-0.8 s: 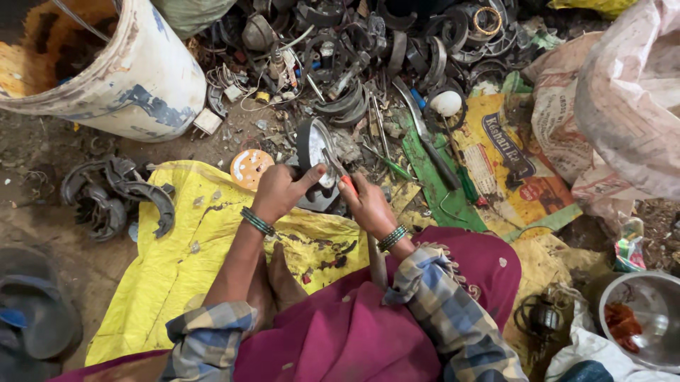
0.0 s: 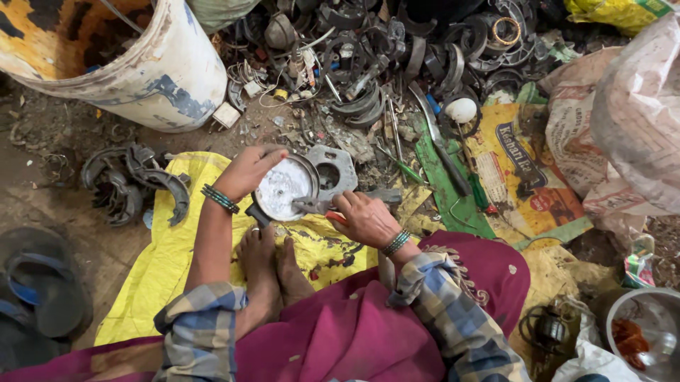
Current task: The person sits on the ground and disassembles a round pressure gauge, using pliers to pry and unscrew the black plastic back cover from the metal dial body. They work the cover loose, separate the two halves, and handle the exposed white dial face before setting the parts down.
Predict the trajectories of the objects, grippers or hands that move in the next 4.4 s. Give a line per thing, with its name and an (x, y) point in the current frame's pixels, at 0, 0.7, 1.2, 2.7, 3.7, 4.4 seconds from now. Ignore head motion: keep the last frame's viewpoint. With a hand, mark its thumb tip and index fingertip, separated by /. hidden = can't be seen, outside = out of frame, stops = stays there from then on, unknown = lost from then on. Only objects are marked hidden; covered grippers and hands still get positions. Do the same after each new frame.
round pressure gauge with black rim: (285, 188) (302, 151) (317, 159) (294, 177) (298, 147) (304, 139)
red-handled pliers: (324, 210) (341, 195) (338, 201) (329, 193) (361, 185) (361, 185)
hammer with wooden handle: (386, 263) (386, 263) (386, 263) (386, 263) (375, 212) (398, 178)
left hand: (285, 154)/(288, 151) (292, 141)/(285, 125) (312, 154)/(307, 137) (292, 153)/(283, 141) (325, 165)/(315, 145) (324, 169)/(333, 142)
right hand: (329, 216)/(338, 204) (339, 205)/(336, 206) (337, 208)/(330, 203) (336, 201)/(335, 184) (367, 182)/(388, 156) (400, 135)/(387, 136)

